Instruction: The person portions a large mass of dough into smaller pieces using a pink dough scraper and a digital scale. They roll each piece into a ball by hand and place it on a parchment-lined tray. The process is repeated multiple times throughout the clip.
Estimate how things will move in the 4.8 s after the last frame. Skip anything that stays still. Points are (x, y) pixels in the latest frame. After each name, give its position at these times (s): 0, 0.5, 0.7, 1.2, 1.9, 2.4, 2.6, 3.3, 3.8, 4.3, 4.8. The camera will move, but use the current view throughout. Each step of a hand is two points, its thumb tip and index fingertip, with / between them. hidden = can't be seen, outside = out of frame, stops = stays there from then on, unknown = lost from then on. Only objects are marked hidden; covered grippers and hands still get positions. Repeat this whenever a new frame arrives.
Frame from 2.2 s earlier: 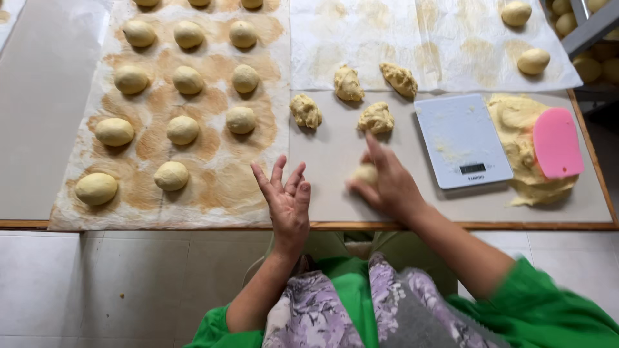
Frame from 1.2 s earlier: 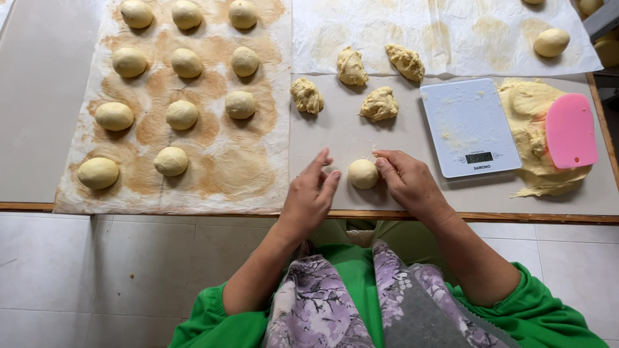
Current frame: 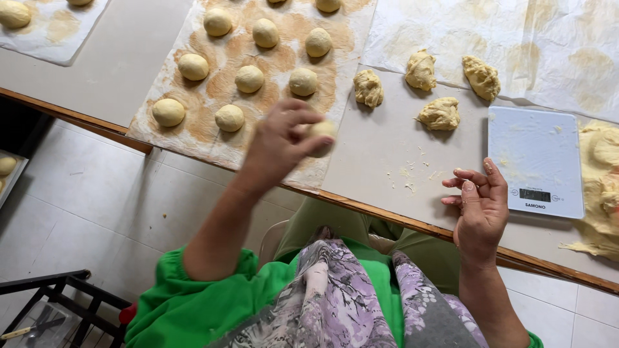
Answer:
yellow dough ball: (320, 137) (287, 139) stops
yellow dough piece: (368, 88) (368, 88) (368, 88) (368, 88) (368, 89) (405, 168) (416, 155) (407, 160) (377, 156) (392, 174) (412, 161)
left hand: (328, 138)/(323, 122) (299, 122)/(277, 111) (290, 113)/(286, 118) (283, 118)/(273, 103) (313, 152)/(305, 118) (363, 182)/(360, 146) (383, 175)/(383, 142) (367, 168)/(362, 139) (364, 173)/(354, 144) stops
right hand: (469, 185)/(485, 162) (466, 186)/(483, 163) (464, 188)/(481, 163) (460, 187)/(472, 166) (364, 102)/(356, 82) (387, 206)/(388, 173) (391, 145)/(403, 112) (382, 161)/(391, 137) (357, 156)/(361, 147) (369, 199)/(371, 181) (392, 162)/(403, 137)

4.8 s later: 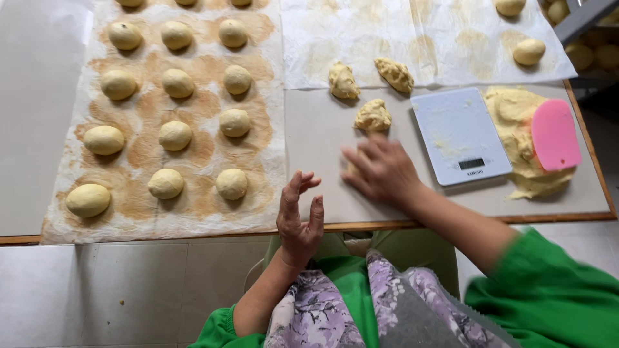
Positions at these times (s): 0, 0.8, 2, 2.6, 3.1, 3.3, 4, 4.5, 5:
yellow dough piece: (360, 168) (355, 169) (339, 166) (354, 180) (347, 183) (345, 186) (364, 194) (353, 197) (368, 207)
left hand: (317, 197)/(298, 171) (317, 198)/(297, 173) (310, 194)/(254, 175) (310, 195)/(254, 176) (307, 188)/(287, 163) (320, 193)/(309, 173) (400, 236)/(378, 184) (344, 189)/(352, 179) (389, 223)/(390, 183)
right hand: (343, 175)/(345, 149) (340, 179)/(340, 157) (313, 179)/(321, 134) (341, 190)/(349, 147) (356, 158)/(360, 144) (344, 178)/(345, 173) (366, 196)/(363, 196) (371, 208)/(374, 173) (373, 199)/(365, 203)

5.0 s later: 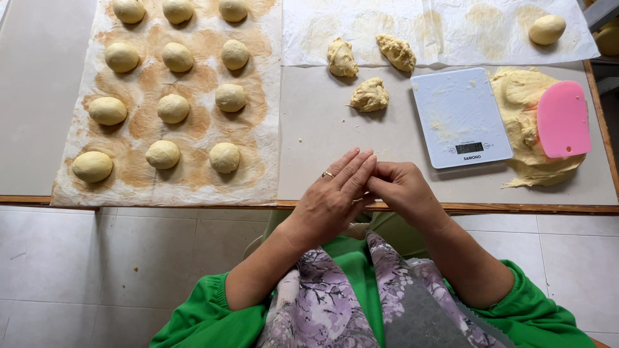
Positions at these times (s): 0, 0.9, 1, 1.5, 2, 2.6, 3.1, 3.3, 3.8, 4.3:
yellow dough piece: (356, 184) (352, 177) (354, 178) (344, 177) (360, 182) (350, 179) (360, 181) (351, 177) (366, 181) (442, 100)
left hand: (375, 200)/(377, 158) (382, 204)/(371, 154) (378, 198)/(375, 156) (348, 174)/(313, 125) (381, 206)/(376, 160) (357, 176)/(327, 125) (385, 204)/(374, 154) (353, 171)/(358, 148) (373, 170)/(378, 159) (457, 107)/(435, 45)
right hand: (363, 176)/(355, 180) (360, 171)/(362, 171) (360, 172)/(354, 171) (352, 184)/(343, 165) (371, 169)/(368, 171) (362, 182)/(356, 170) (373, 168)/(368, 167) (384, 167)/(377, 149) (376, 171)/(373, 168) (434, 164)/(446, 133)

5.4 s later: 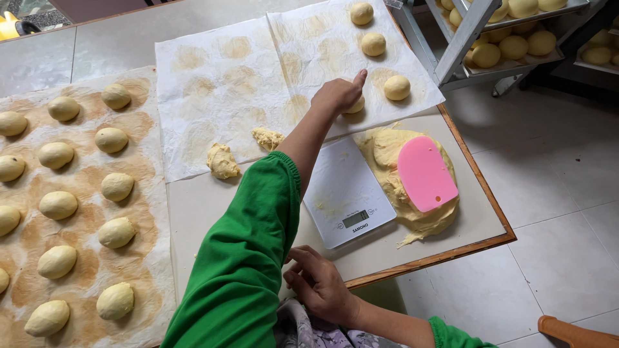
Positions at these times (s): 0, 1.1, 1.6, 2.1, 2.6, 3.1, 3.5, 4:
yellow dough piece: hidden (247, 192) (240, 268) (251, 254) (235, 232) (222, 278) (231, 268) (246, 249)
left hand: (367, 67)/(346, 94) (169, 241)/(168, 203) (191, 259)/(177, 233) (192, 258)/(174, 238) (187, 267)/(167, 247) (181, 272)/(164, 251) (185, 270)/(161, 250) (187, 269)/(166, 249)
right hand: (288, 273)/(282, 256) (244, 203)/(240, 190) (234, 285)/(234, 254) (239, 257)/(240, 231) (212, 245)/(216, 219) (206, 295)/(204, 275) (218, 298)/(213, 270) (229, 260)/(235, 233)

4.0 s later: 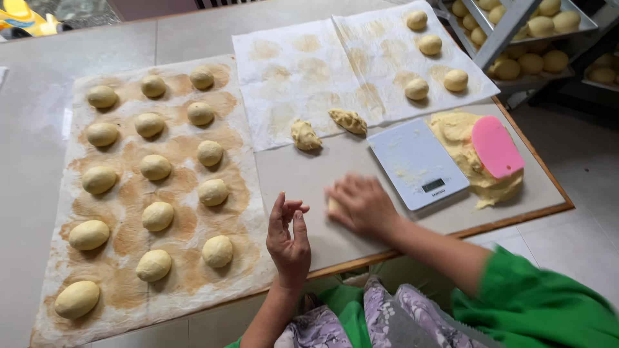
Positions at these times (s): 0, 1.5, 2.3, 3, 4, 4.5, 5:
yellow dough piece: (342, 203) (338, 223) (334, 218) (313, 222) (334, 200) (316, 205) (326, 229)
left hand: (298, 214)/(281, 194) (289, 215)/(262, 197) (284, 216)/(252, 200) (287, 214)/(240, 202) (284, 216)/(235, 208) (285, 215)/(236, 208) (283, 215)/(228, 210)
right hand: (327, 213)/(329, 191) (326, 244)/(322, 224) (324, 243)/(320, 220) (299, 240)/(291, 198) (324, 209)/(334, 165) (292, 224)/(298, 181) (314, 256)/(320, 205)

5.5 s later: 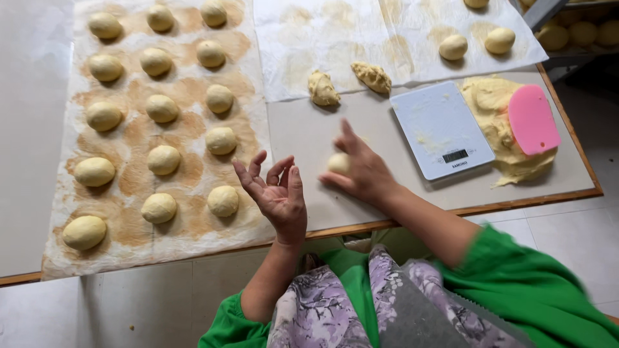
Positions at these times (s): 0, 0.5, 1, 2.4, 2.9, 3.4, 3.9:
yellow dough piece: (341, 164) (322, 179) (341, 187) (358, 192) (363, 204) (368, 194) (361, 190)
left hand: (294, 170)/(234, 162) (288, 172)/(234, 164) (297, 174)/(279, 153) (358, 189)/(363, 159) (355, 191)/(340, 154) (375, 198)/(388, 176) (358, 190)/(339, 153)
right hand: (322, 179)/(345, 121) (302, 202)/(309, 148) (332, 181)/(335, 178) (363, 185)/(364, 188) (370, 199)/(369, 167) (375, 187)/(373, 186) (366, 191)/(364, 168)

